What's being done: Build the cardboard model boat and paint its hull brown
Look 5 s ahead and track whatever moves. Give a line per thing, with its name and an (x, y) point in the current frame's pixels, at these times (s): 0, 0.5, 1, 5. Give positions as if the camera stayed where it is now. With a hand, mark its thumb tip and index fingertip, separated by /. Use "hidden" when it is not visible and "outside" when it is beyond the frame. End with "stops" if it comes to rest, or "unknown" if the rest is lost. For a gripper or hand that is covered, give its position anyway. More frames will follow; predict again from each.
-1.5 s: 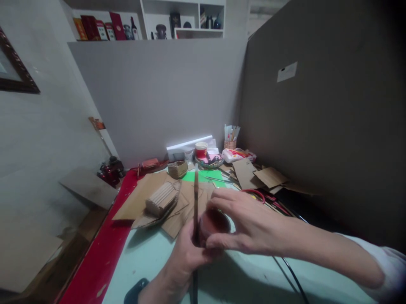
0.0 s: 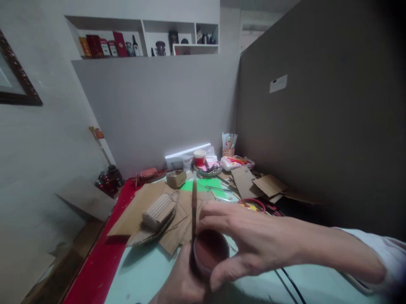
long wooden paintbrush: (193, 236) (184, 216) hidden hidden
small jar of brown paint: (210, 256) (201, 231) hidden hidden
clear round paint jar lid: (211, 249) (200, 223) hidden hidden
left hand: (230, 291)/(222, 247) (214, 246)/(206, 223) unknown
right hand: (217, 286)/(202, 241) (215, 234)/(218, 224) (213, 212)/(216, 209) (216, 242)/(208, 244)

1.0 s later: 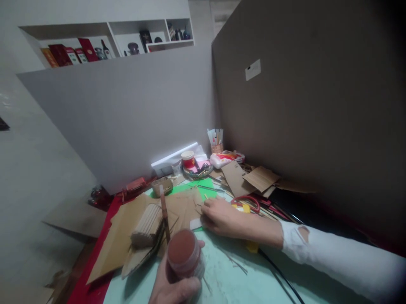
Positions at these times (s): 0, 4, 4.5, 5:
right hand: (202, 222)/(206, 218) (192, 280)/(182, 283) outside (208, 296)/(173, 291)

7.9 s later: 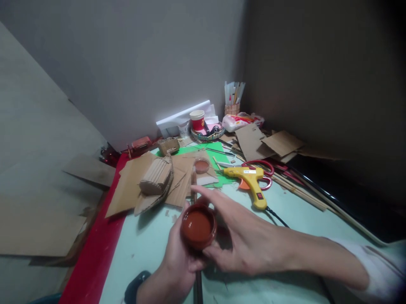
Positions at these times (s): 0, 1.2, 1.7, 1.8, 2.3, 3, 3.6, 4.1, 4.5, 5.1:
long wooden paintbrush: (197, 249) (184, 208) (202, 208) (211, 206) (287, 186) (293, 136) (285, 133) (282, 136) (290, 134) (298, 125)
small jar of brown paint: (199, 228) (209, 195) stops
left hand: (195, 208)/(205, 221) (186, 201)/(199, 220) unknown
right hand: (208, 251)/(191, 189) (216, 205)/(205, 167) (219, 231)/(197, 218) (224, 233)/(203, 218) (273, 191)/(256, 170) (288, 121)/(266, 142) (289, 113)/(267, 138) (287, 114)/(270, 144) (289, 115)/(272, 143) (305, 105)/(288, 133)

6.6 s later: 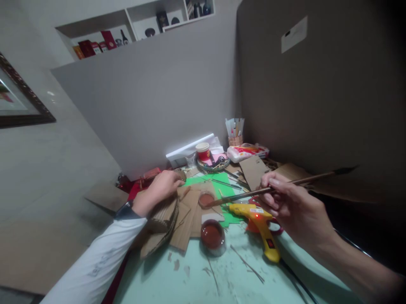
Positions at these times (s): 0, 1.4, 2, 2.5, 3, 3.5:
long wooden paintbrush: (276, 187) (267, 190) (271, 191) (275, 187) (294, 226) (226, 223)
cardboard model boat: (161, 221) (157, 219) (152, 224) (133, 231) (153, 242) (170, 238)
left hand: (186, 182)/(180, 185) (156, 227)/(158, 193) (149, 232)/(151, 196) (117, 231)/(135, 188) (154, 240)/(151, 183) (178, 226)/(162, 173)
right hand: (270, 180)/(267, 189) (255, 185)/(257, 193) (260, 184)/(261, 194) (266, 177)/(257, 186) (213, 213)/(216, 188) (173, 237)/(182, 173)

